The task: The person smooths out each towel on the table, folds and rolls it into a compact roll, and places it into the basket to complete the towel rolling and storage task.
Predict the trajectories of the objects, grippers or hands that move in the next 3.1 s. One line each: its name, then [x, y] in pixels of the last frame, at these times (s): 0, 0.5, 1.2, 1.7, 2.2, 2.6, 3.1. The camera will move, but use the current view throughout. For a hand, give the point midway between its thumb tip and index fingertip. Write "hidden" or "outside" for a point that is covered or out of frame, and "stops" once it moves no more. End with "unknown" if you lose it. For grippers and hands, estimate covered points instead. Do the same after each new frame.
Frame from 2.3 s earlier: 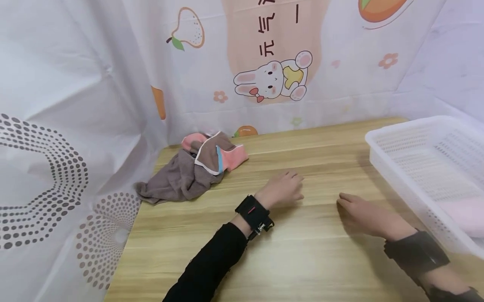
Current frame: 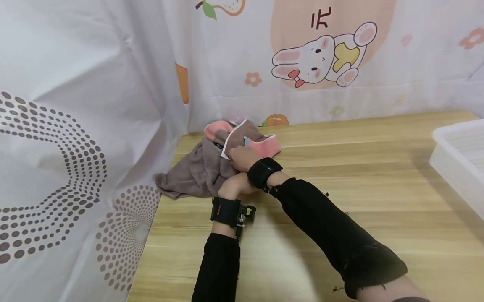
pink and brown bear towel: [244, 138] [245, 136] [250, 138] [276, 153] [311, 157] [329, 158] hidden
left hand: [267, 184] [268, 179] [255, 150] [269, 156] [244, 149] [234, 148] unknown
right hand: [235, 161] [234, 157] [264, 138] [322, 159] [408, 136] [465, 135] unknown

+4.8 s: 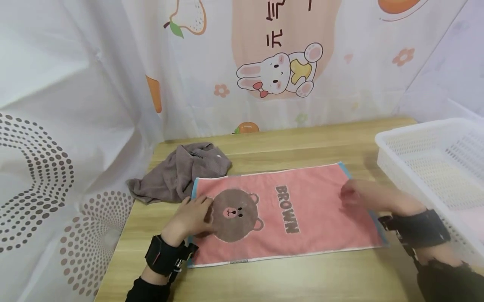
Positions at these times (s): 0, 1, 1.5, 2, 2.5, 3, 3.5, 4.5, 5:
pink and brown bear towel: hidden [285, 214] [285, 212] [285, 217] [289, 227] [287, 231] [286, 231] [287, 232] [296, 226]

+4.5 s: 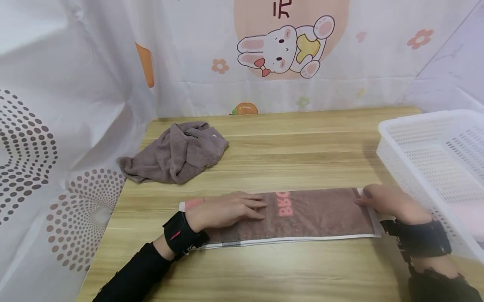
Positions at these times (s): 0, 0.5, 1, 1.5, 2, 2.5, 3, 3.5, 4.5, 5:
pink and brown bear towel: [281, 216] [290, 211] [306, 195] [306, 201] [283, 207] [290, 199] [287, 203] [279, 210] [287, 222] [287, 222]
left hand: [261, 217] [273, 232] [296, 214] [313, 200] [285, 182] [268, 190] [267, 188] [279, 192] [274, 202] [268, 173]
right hand: [368, 203] [359, 166] [347, 138] [322, 149] [296, 166] [265, 198] [250, 217] [296, 196] [285, 178] [295, 172]

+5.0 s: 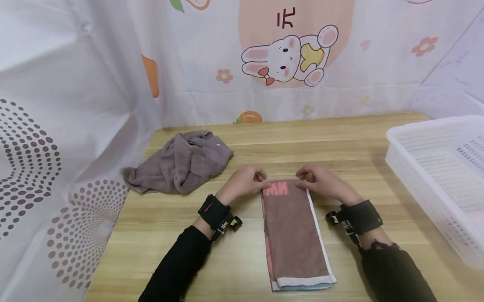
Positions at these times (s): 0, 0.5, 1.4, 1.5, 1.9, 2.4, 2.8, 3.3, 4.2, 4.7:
pink and brown bear towel: [295, 233] [294, 233] [290, 228] [290, 228] [290, 229] [290, 229] [289, 227] [288, 217] [290, 221] [290, 222]
left hand: [274, 183] [274, 190] [266, 191] [267, 192] [270, 195] [270, 195] [269, 193] [270, 187] [273, 197] [270, 198]
right hand: [302, 181] [301, 188] [303, 193] [303, 195] [303, 196] [301, 195] [302, 193] [305, 190] [303, 198] [301, 198]

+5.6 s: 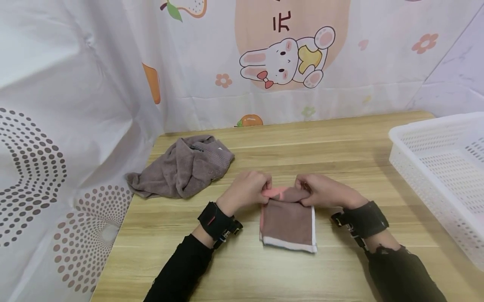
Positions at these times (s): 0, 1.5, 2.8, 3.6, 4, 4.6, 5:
pink and brown bear towel: [287, 216] [287, 216] [289, 204] [288, 204] [290, 208] stops
left hand: [272, 195] [274, 196] [270, 194] [279, 205] [278, 213] [278, 220] [289, 214]
right hand: [308, 198] [303, 202] [307, 197] [304, 206] [300, 200] [302, 217] [301, 218]

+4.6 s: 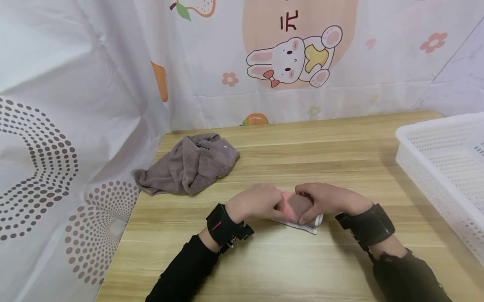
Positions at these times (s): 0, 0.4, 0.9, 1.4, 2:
pink and brown bear towel: [296, 208] [296, 208] [296, 209] [296, 209] [332, 193]
left hand: [284, 217] [295, 211] [290, 218] [292, 216] [324, 200]
right hand: [307, 215] [307, 215] [306, 215] [310, 217] [350, 203]

